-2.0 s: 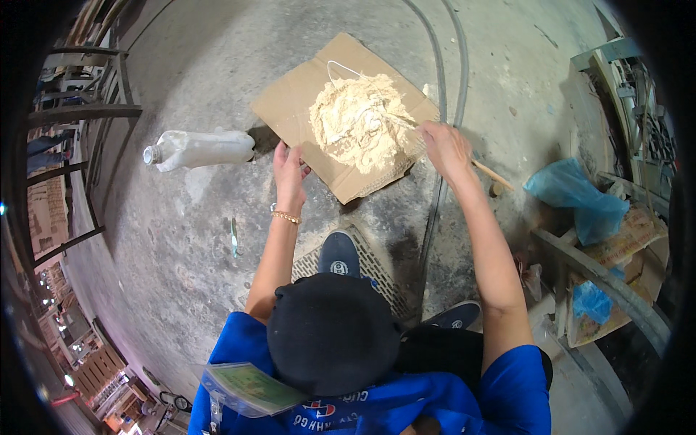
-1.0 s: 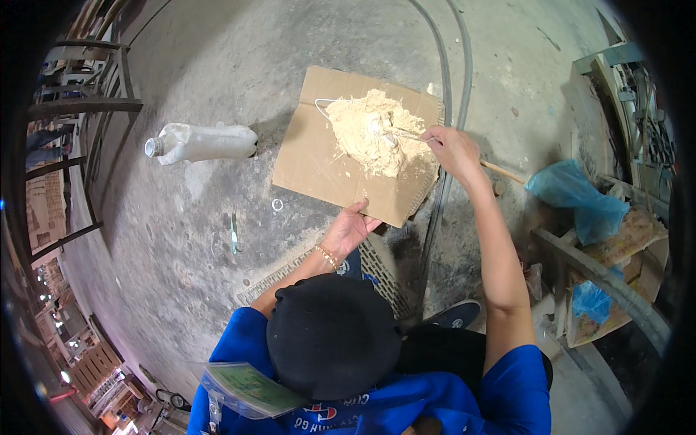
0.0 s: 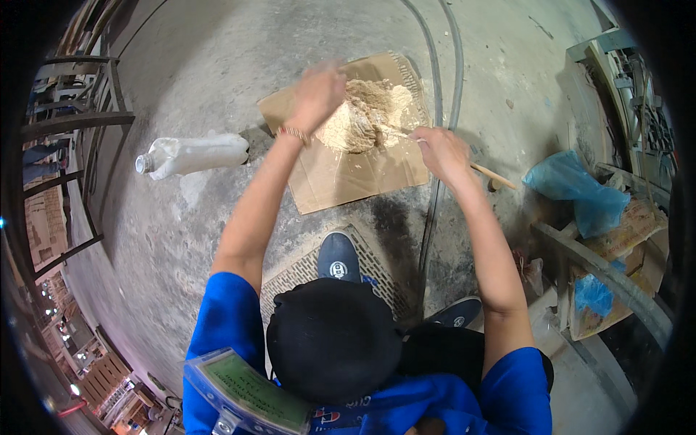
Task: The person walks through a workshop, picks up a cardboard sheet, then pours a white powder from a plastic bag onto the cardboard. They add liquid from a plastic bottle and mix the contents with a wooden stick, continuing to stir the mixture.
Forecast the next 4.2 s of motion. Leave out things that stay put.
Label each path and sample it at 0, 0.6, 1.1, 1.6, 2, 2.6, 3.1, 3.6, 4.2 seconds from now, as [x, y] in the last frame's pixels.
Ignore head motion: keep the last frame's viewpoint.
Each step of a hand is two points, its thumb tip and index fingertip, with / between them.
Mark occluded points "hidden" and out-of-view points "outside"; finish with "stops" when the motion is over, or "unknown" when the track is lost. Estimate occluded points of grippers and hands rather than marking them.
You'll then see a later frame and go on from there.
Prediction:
brown cardboard sheet: [350, 135] [363, 143] [353, 139] [353, 138] [350, 141] [381, 133] [349, 142] [354, 130] [356, 129]
wooden stirring stick: [444, 153] [451, 152] [458, 142] [448, 146] [441, 147] [437, 144] [437, 151] [431, 160] [432, 141]
left hand: [353, 77]/[351, 72] [322, 113]/[317, 99] [291, 132]/[279, 132] [294, 130]/[295, 133] [287, 133]/[283, 137] [360, 103]/[349, 102] [293, 145]/[292, 129] [318, 177]/[302, 156] [321, 177]/[310, 157]
right hand: [435, 143]/[420, 137] [436, 142]/[421, 135] [451, 136]/[441, 129] [431, 138]/[423, 134] [406, 136]/[401, 135] [400, 132]/[393, 132] [419, 141]/[409, 138] [414, 153]/[405, 149] [420, 127]/[413, 120]

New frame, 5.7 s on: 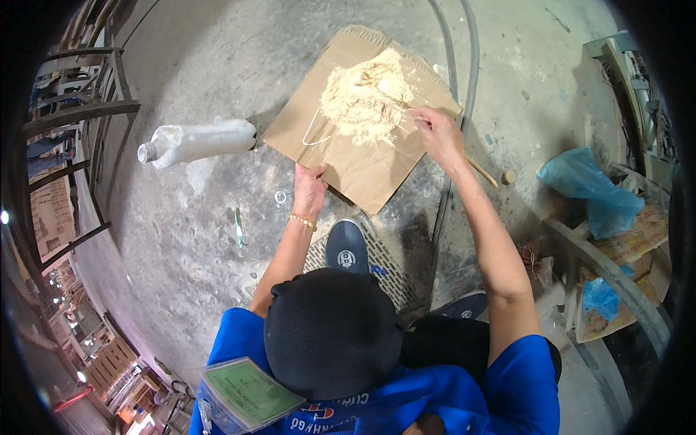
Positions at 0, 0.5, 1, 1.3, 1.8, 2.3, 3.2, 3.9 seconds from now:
wooden stirring stick: [431, 128] [451, 131] [425, 140] [422, 152] [451, 139] [464, 123] [453, 125] [440, 130]
right hand: [419, 121]/[411, 113] [433, 129]/[425, 123] [410, 127]/[403, 119] [399, 139]/[392, 134] [441, 139]/[433, 133] [457, 119]/[451, 110] [432, 114]/[425, 108] [417, 115]/[408, 109]

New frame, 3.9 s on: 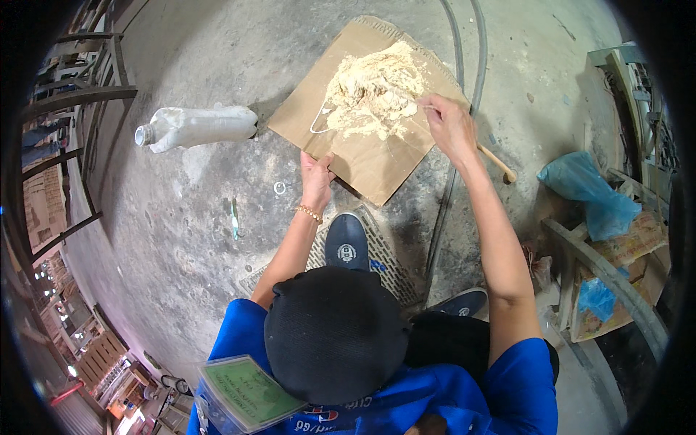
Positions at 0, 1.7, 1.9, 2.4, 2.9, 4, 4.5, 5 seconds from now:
brown cardboard sheet: [369, 108] [372, 111] [372, 111] [370, 110] [387, 115] [380, 105] [376, 110] [375, 109]
wooden stirring stick: [450, 126] [452, 130] [466, 134] [461, 134] [463, 134] [462, 138] [444, 140] [448, 125]
left hand: [333, 152]/[320, 134] [413, 172]/[431, 179] [411, 142]/[414, 149] [294, 72]/[290, 66] [324, 100]/[326, 92] [338, 114]/[334, 124] [336, 147]/[330, 133] [336, 146]/[331, 134]
right hand: [428, 110]/[420, 104] [425, 115]/[415, 109] [446, 121]/[432, 113] [426, 122]/[422, 118] [430, 120]/[420, 112] [438, 119]/[425, 115] [423, 133]/[416, 131] [424, 106]/[418, 103]

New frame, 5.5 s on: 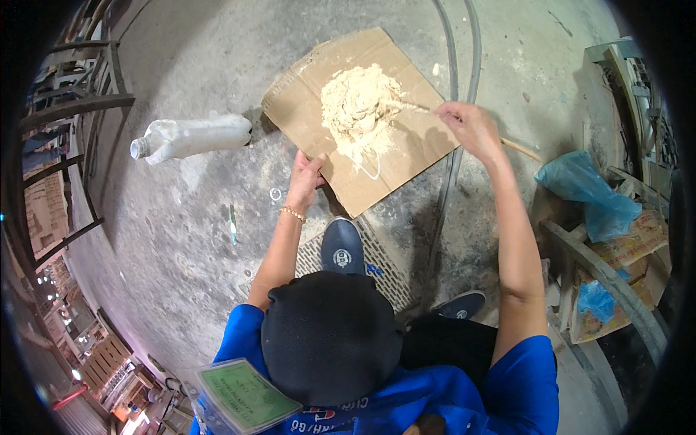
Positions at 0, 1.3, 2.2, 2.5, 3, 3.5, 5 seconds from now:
wooden stirring stick: [465, 123] [438, 127] [467, 132] [459, 132] [426, 154] [428, 134] [431, 154]
right hand: [444, 115]/[435, 112] [408, 123]/[403, 122] [445, 127]/[437, 124] [441, 118]/[435, 113] [403, 148]/[396, 147] [396, 114]/[391, 112] [420, 140]/[415, 132]

